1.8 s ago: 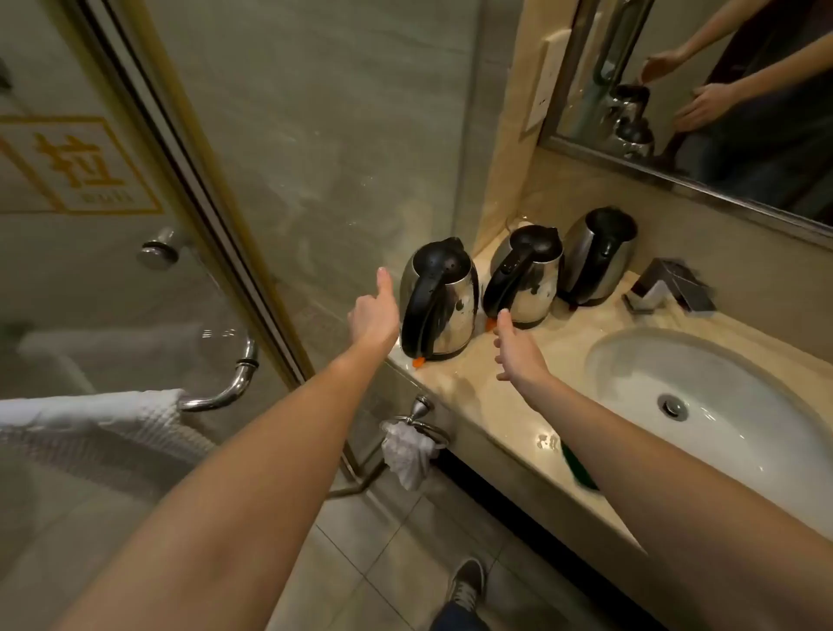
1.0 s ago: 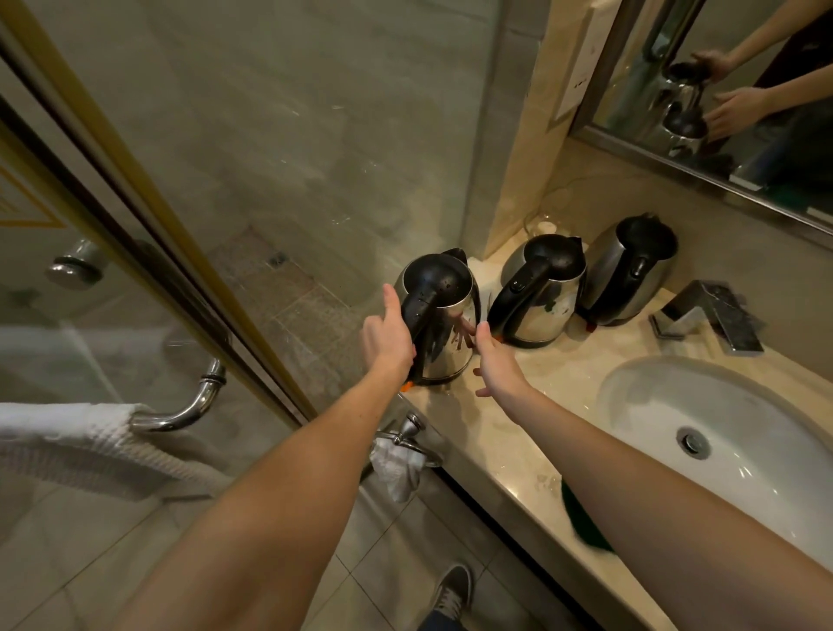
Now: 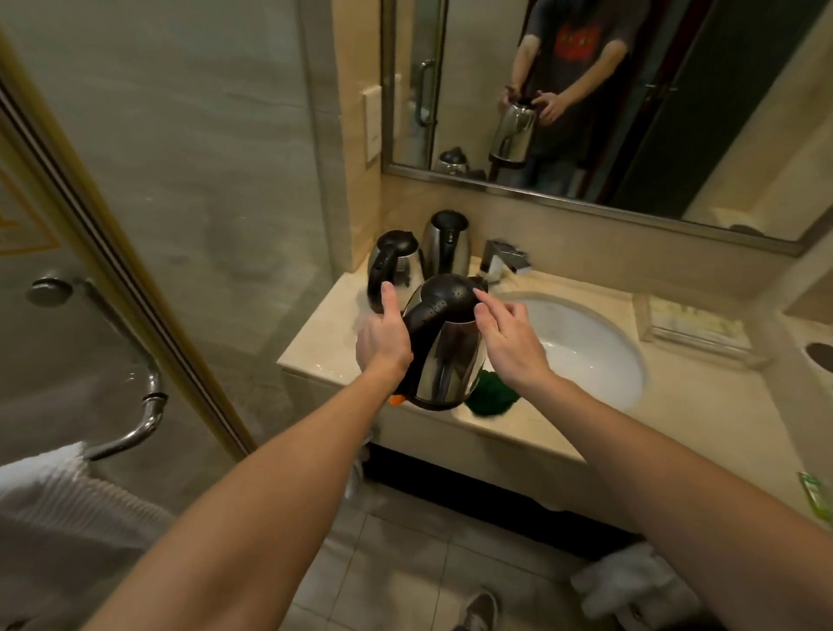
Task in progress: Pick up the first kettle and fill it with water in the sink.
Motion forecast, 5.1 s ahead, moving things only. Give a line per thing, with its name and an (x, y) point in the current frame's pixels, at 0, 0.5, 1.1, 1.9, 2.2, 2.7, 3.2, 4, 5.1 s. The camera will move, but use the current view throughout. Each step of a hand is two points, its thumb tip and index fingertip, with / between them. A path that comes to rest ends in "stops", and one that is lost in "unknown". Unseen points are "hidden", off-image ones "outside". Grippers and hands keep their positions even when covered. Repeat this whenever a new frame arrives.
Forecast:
steel electric kettle with black handle: (441, 343) (516, 342) (537, 349) (551, 337) (558, 330) (552, 329) (527, 308) (523, 310) (520, 310)
left hand: (386, 279)/(407, 323) (465, 270)/(482, 316) (489, 273)/(480, 298) (497, 273)/(512, 316) (501, 271)/(520, 311) (484, 281)/(494, 311) (466, 272)/(474, 302) stops
right hand: (480, 301)/(475, 288) (556, 293)/(546, 288) (568, 295)/(568, 274) (612, 273)/(596, 287) (608, 266)/(580, 284) (583, 263)/(564, 274) (543, 245)/(528, 258) stops

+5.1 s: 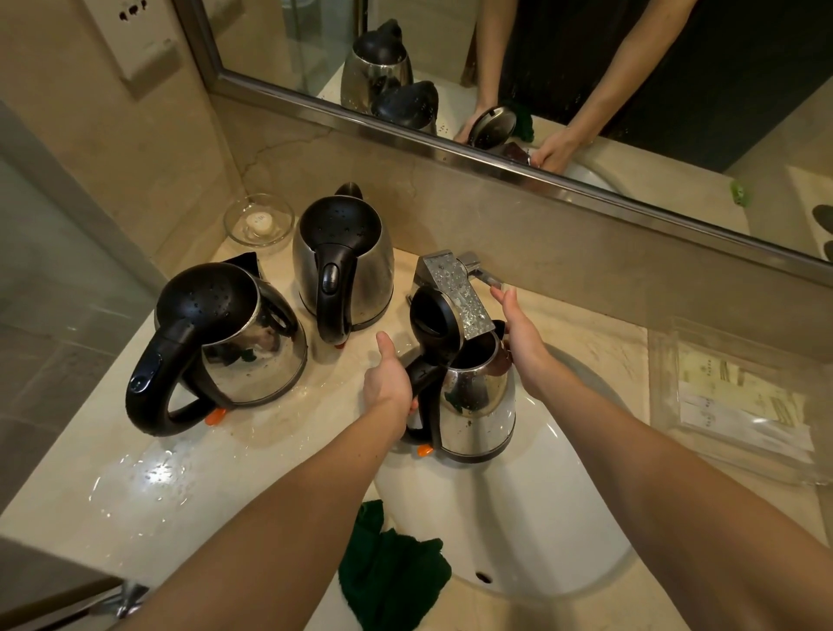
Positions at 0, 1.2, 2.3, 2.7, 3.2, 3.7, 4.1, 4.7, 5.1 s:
left hand: (379, 332)/(399, 368) (381, 343)/(409, 380) (376, 342)/(397, 384) (379, 344)/(402, 386) (373, 346)/(399, 384) (376, 348)/(402, 387) (373, 350)/(399, 387) (380, 346)/(403, 386) (374, 349)/(399, 389)
right hand: (513, 285)/(492, 287) (499, 309)/(474, 330) (496, 310)/(474, 332) (500, 311)/(474, 330) (503, 312)/(476, 330) (507, 314)/(480, 331) (505, 314)/(483, 326) (509, 319)/(486, 331) (504, 316)/(481, 333)

